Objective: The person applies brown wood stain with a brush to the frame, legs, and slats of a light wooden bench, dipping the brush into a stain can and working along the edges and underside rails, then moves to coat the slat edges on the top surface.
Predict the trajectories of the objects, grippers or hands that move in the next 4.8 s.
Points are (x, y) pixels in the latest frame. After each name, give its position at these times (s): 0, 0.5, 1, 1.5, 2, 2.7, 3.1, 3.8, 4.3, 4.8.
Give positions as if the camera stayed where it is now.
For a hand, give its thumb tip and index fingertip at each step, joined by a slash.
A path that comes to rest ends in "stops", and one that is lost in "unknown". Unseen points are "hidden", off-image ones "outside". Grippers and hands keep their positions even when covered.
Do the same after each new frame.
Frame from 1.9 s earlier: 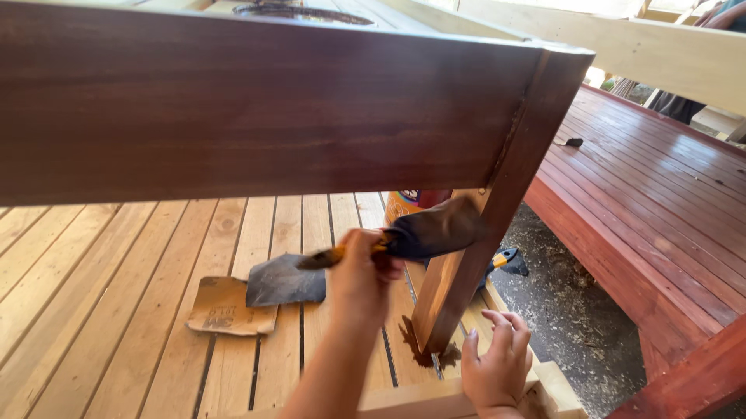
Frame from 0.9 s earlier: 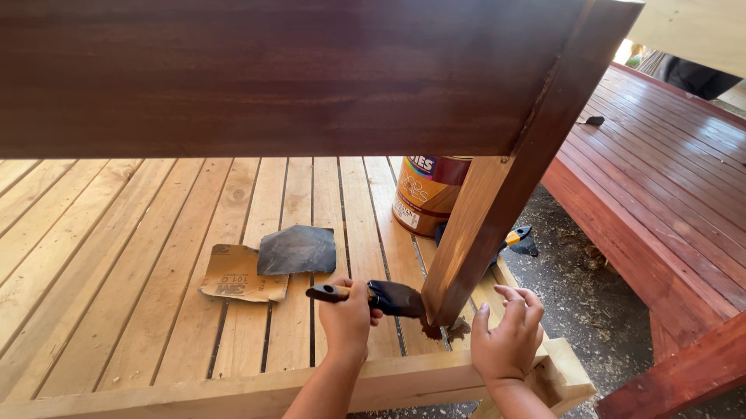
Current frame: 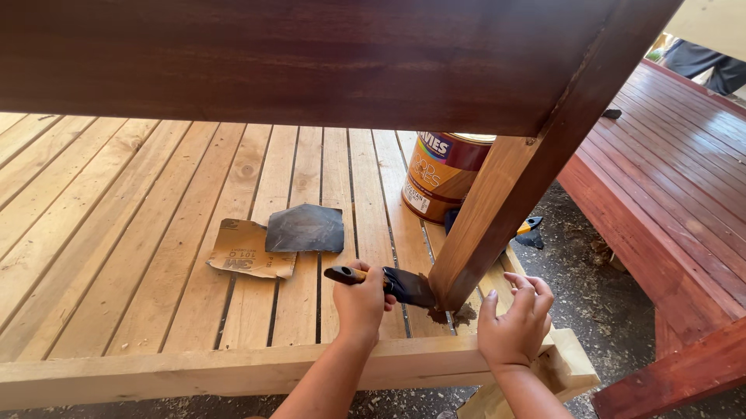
cloth-wrapped paintbrush with yellow and black handle: (384, 282) (405, 167) (378, 269) (406, 263) (398, 155) (447, 172) (545, 106) (495, 197) (537, 39) (452, 217)
left hand: (378, 267)/(380, 274) (387, 153)/(391, 158) (372, 251)/(374, 255) (404, 243)/(404, 246) (386, 135)/(393, 142) (460, 211)/(451, 180) (565, 118)/(603, 65) (507, 214)/(520, 184) (588, 54)/(611, 21) (469, 234)/(480, 220)
right hand: (493, 295)/(509, 276) (496, 296)/(510, 276) (496, 296)/(512, 277) (491, 294)/(505, 275) (481, 291)/(497, 272) (489, 286)/(506, 263) (490, 290)/(507, 266) (489, 289)/(507, 267) (490, 273)/(518, 249) (539, 277)/(565, 257)

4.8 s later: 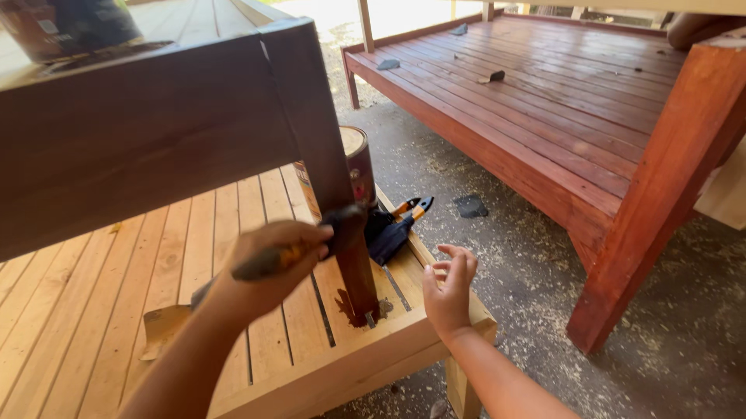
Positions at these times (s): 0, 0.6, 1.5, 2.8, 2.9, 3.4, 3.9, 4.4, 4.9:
cloth-wrapped paintbrush with yellow and black handle: (305, 242) (364, 311) (360, 321) (336, 246) (314, 199) (345, 236) (371, 313) (356, 238) (216, 59)
left hand: (326, 250)/(332, 234) (371, 318)/(377, 306) (363, 328)/(373, 323) (345, 260)/(353, 240) (330, 211)/(339, 192) (347, 259)/(364, 228) (371, 322)/(381, 316) (343, 255)/(362, 236) (243, 75)/(238, 49)
right hand: (425, 256)/(438, 231) (423, 260)/(435, 237) (423, 264)/(432, 241) (421, 254)/(430, 232) (419, 253)/(431, 231) (422, 251)/(432, 230) (421, 254)/(429, 232) (416, 222)/(422, 193) (462, 197)/(468, 174)

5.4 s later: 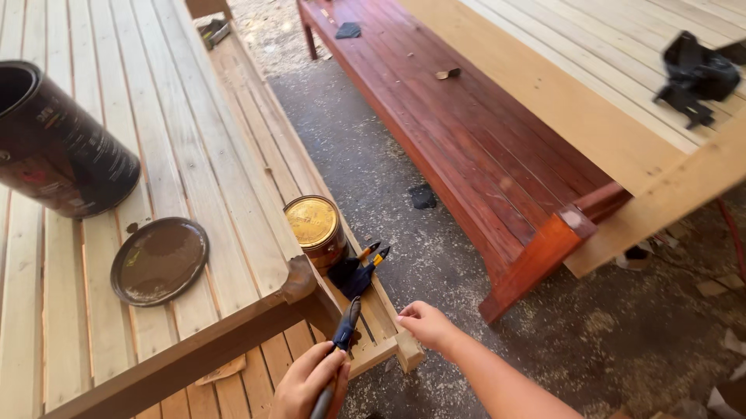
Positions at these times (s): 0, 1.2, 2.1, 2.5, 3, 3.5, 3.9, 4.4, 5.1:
cloth-wrapped paintbrush with yellow and black handle: (338, 350) (262, 387) (359, 338) (365, 336) (360, 328) (368, 349) (390, 351) (374, 371) (363, 345)
left hand: (346, 360)/(342, 350) (246, 403)/(243, 380) (375, 336)/(361, 332) (375, 336)/(372, 332) (370, 321)/(365, 319) (394, 350)/(382, 336) (412, 365)/(404, 349) (382, 413)/(396, 392) (357, 348)/(364, 347)
right hand: (394, 316)/(396, 316) (391, 282)/(392, 282) (393, 309)/(393, 308) (404, 307)/(402, 307) (407, 309)/(405, 309) (384, 339)/(389, 368) (390, 337)/(384, 354) (373, 347)/(360, 371) (415, 328)/(409, 337)

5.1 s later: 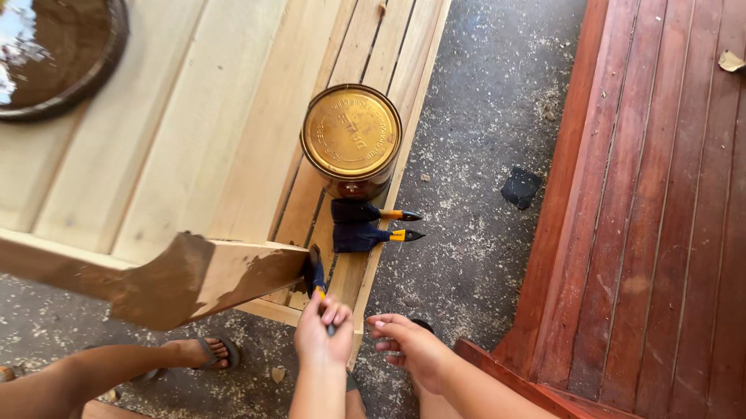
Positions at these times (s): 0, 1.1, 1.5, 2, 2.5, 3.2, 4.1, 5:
cloth-wrapped paintbrush with yellow and black handle: (321, 291) (325, 284) (288, 333) (321, 301) (326, 281) (269, 315) (312, 303) (289, 320)
left hand: (312, 287)/(318, 294) (321, 272)/(324, 278) (280, 334)/(293, 336) (315, 292)/(323, 296) (319, 268)/(323, 273) (268, 341)/(296, 341) (322, 308)/(346, 303) (298, 317)/(315, 316)
right hand: (382, 325)/(370, 323) (401, 321)/(390, 318) (383, 313)/(373, 309) (395, 310)/(386, 307) (407, 311)/(397, 309) (375, 294)/(364, 290) (328, 299)/(321, 302) (301, 311)/(294, 312)

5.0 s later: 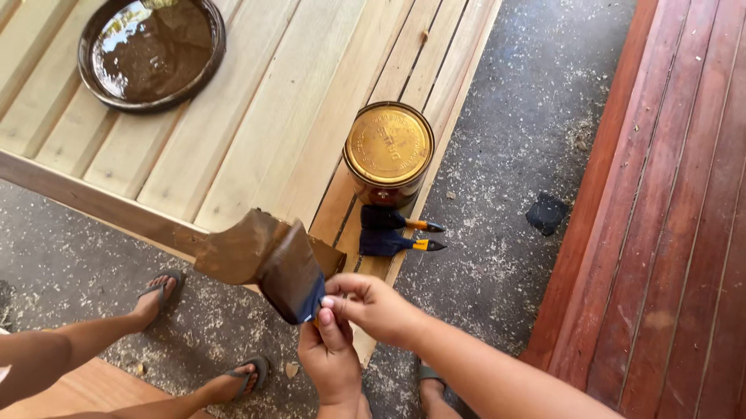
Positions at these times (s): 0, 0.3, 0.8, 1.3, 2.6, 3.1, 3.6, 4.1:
cloth-wrapped paintbrush with yellow and black handle: (315, 312) (310, 319) (354, 316) (305, 318) (251, 315) (204, 224) outside (69, 47)
left hand: (323, 310)/(337, 311) (317, 322)/(333, 323) (353, 315)/(370, 331) (289, 323)/(312, 344) (246, 345)/(282, 362) (222, 388)/(155, 277) outside (21, 17)/(46, 24)
right hand: (327, 304)/(320, 304) (324, 311)/(317, 311) (379, 316)/(378, 304) (381, 308)/(379, 299) (334, 325)/(303, 326) (245, 206)/(211, 224) (127, 142)/(124, 143) (367, 64)/(362, 53)

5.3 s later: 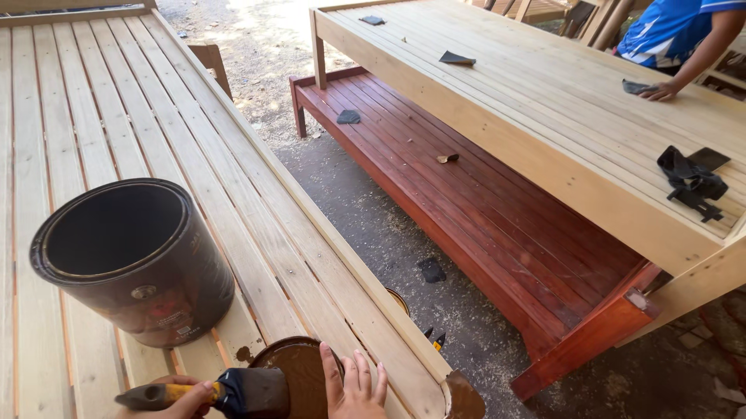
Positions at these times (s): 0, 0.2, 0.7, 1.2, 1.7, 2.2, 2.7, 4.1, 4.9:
cloth-wrapped paintbrush with yellow and black handle: (214, 395) (219, 390) (215, 362) (205, 365) (285, 417) (379, 405) (393, 384) (398, 386) (395, 394)
round can lid coated in brown stain: (298, 379) (296, 376) (282, 353) stops
left hand: (220, 372)/(211, 379) (233, 372)/(226, 378) (204, 360)/(209, 362) (196, 361)/(196, 359) (278, 410)/(284, 401) (383, 394)/(386, 397) (404, 375)/(399, 385) (412, 375)/(405, 387) (409, 386)/(405, 395)
right hand: (331, 387)/(328, 342) (344, 359)/(331, 334) (307, 404)/(348, 309) (351, 348)/(390, 284) (437, 302)/(441, 276) (445, 303)/(442, 281) (449, 307)/(447, 285) (428, 308)/(425, 285) (418, 306)/(416, 285)

